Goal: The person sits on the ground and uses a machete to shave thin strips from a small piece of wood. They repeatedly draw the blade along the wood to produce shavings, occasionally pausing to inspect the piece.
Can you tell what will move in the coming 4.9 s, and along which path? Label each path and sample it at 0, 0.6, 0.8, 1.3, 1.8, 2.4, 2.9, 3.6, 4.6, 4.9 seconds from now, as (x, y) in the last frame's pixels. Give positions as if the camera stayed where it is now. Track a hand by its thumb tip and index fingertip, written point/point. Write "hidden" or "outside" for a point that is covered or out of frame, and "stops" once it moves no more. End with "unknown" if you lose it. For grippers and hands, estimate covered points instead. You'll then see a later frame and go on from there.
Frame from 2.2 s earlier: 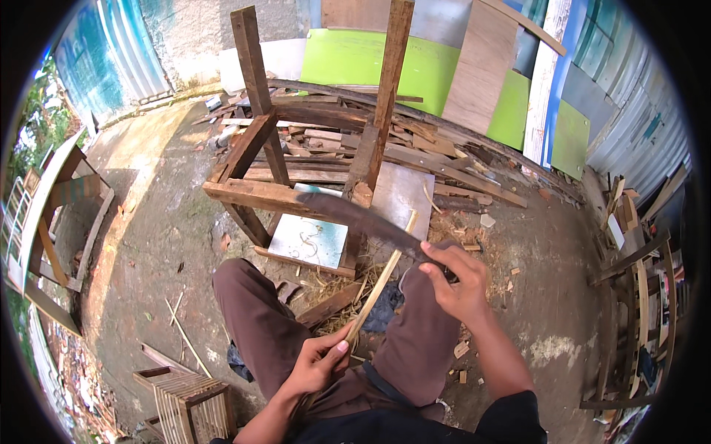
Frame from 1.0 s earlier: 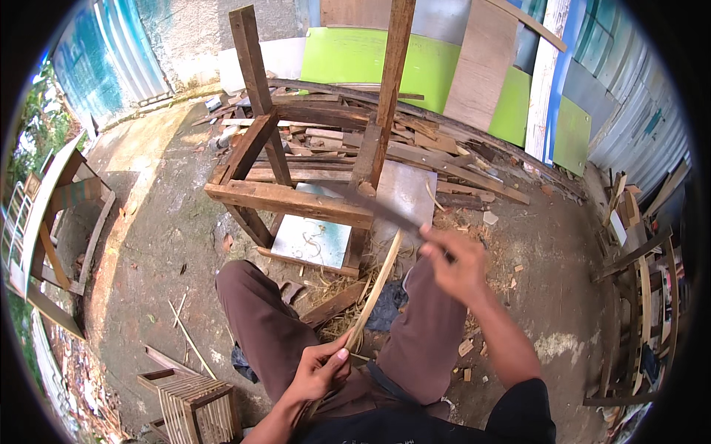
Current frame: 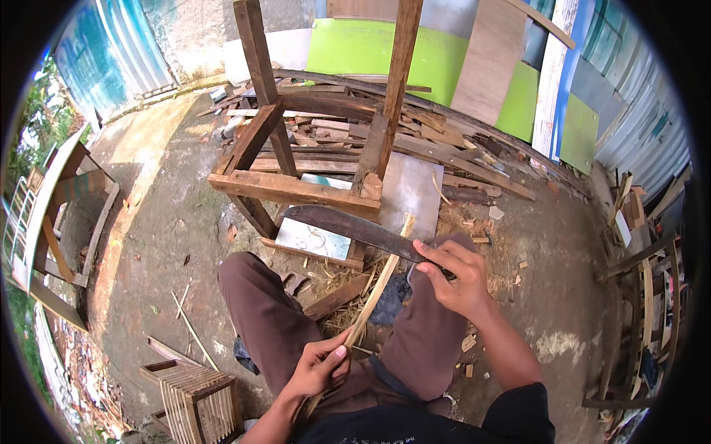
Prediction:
machete with wooden handle: (378, 236) (461, 215) (475, 196) (459, 204) (508, 209) (411, 215) (417, 218) (441, 221) (424, 225) (423, 229)
thin pale wood strip: (371, 300) (376, 297) (376, 292) (372, 300) (339, 291) (332, 317) (323, 320) (258, 263) (319, 315) (322, 301)
left hand: (344, 348)/(356, 325) (347, 347)/(356, 322) (347, 343)/(349, 314) (341, 336)/(344, 314) (297, 325)/(299, 318) (325, 335)/(327, 320) (297, 353)/(294, 356) (250, 337)/(258, 341) (287, 344)/(275, 355) (277, 340)/(264, 346)
right hand: (418, 267)/(418, 240) (455, 228)/(459, 213) (464, 226)/(451, 227) (434, 241)/(435, 242) (481, 214)/(482, 215) (395, 236)/(378, 239) (396, 227)/(387, 229) (442, 218)/(428, 227) (413, 228)/(402, 240) (417, 224)/(405, 234)

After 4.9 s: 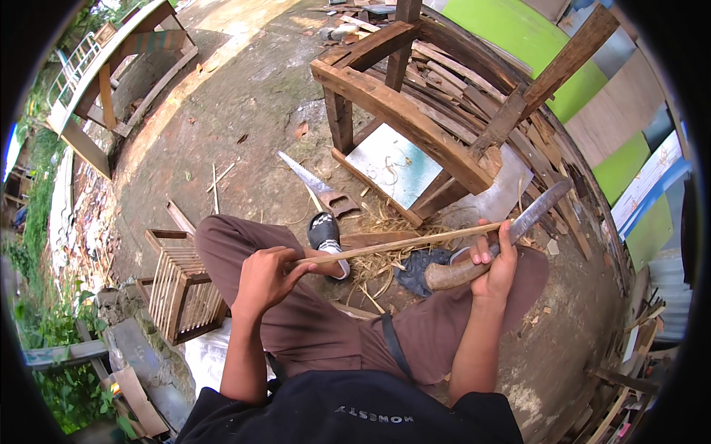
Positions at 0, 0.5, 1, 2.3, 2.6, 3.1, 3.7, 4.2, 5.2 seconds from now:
machete with wooden handle: (514, 231) (516, 242) (502, 248) (564, 200) (429, 208) (386, 241) (367, 244) (353, 246) (383, 228)
thin pale wood strip: (383, 248) (377, 232) (357, 185) (447, 183) (431, 178) (416, 175) (403, 175) (401, 182) (394, 216)
left hand: (312, 265)/(294, 264) (280, 236)/(262, 218) (348, 187)/(359, 172) (383, 270)/(395, 266) (403, 234)/(410, 229) (376, 233)/(381, 247) (361, 243)/(367, 252) (362, 254)/(368, 261) (347, 285)/(349, 290)
right hand: (511, 223)/(495, 225) (523, 231)/(510, 233) (519, 232)/(499, 226) (542, 227)/(536, 193) (461, 259)/(464, 232) (418, 268)/(405, 243) (407, 270)/(393, 244) (396, 278)/(379, 253) (417, 269)/(407, 241)

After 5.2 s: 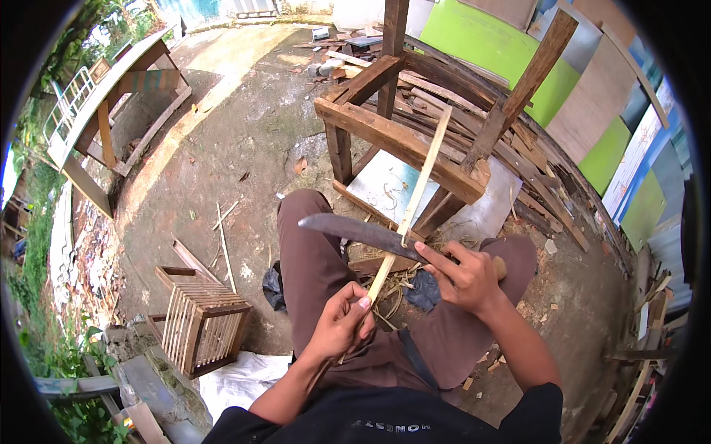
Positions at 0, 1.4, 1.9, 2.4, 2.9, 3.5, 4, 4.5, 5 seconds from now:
machete with wooden handle: (394, 242) (412, 224) (414, 228) (550, 130) (464, 195) (402, 264) (382, 285) (405, 241) (390, 284)
thin pale wood strip: (402, 230) (406, 236) (415, 238) (405, 245) (406, 237) (410, 232) (408, 224) (409, 226) (407, 233)
left hand: (368, 296)/(369, 302) (342, 330)/(344, 332) (340, 340)/(341, 341) (327, 350)/(330, 349) (359, 307)/(370, 304) (373, 301)/(389, 300) (376, 298)/(391, 299) (374, 303)/(387, 306) (370, 313)/(382, 314)
right hand: (428, 275)/(417, 250) (449, 245)/(441, 219) (462, 238)/(457, 211) (552, 156)/(553, 141) (485, 236)/(482, 211) (422, 291)/(415, 265) (412, 294)/(402, 270) (424, 276)/(416, 251) (423, 281)/(413, 257)

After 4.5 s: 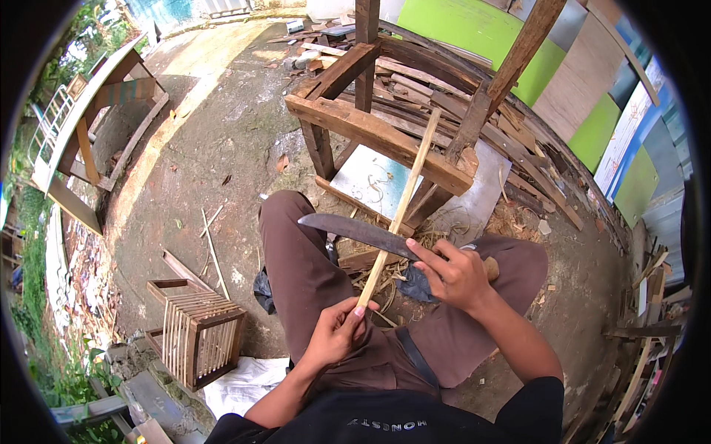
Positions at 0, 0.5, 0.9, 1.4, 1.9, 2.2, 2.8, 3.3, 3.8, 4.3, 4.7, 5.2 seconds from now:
machete with wooden handle: (391, 242) (378, 288) (401, 238) (377, 295) (391, 233) (394, 233) (401, 243) (380, 293) (411, 215) (384, 274) (378, 293) (400, 237)
thin pale wood strip: (394, 225) (393, 232) (392, 229) (399, 226) (395, 228) (396, 231) (390, 236) (388, 242) (388, 242) (387, 253) (387, 250) (383, 245)
left hand: (364, 308)/(378, 309) (360, 318)/(374, 318) (360, 315)/(373, 315) (364, 315)/(376, 315) (362, 318)/(374, 318) (363, 320)/(375, 322) (358, 323)/(373, 316) (357, 325)/(370, 331) (357, 330)/(363, 343) (354, 338)/(360, 352) (351, 339)/(357, 354) (347, 334)/(352, 349)
right hand: (414, 276)/(403, 252) (413, 282)/(400, 259) (419, 266)/(408, 243) (408, 287)/(394, 267) (416, 265)/(408, 242) (418, 264)/(409, 240) (426, 271)/(412, 244) (419, 293)/(388, 279) (436, 253)/(410, 232) (424, 277)/(397, 264) (418, 283)/(390, 272) (430, 266)/(406, 244)

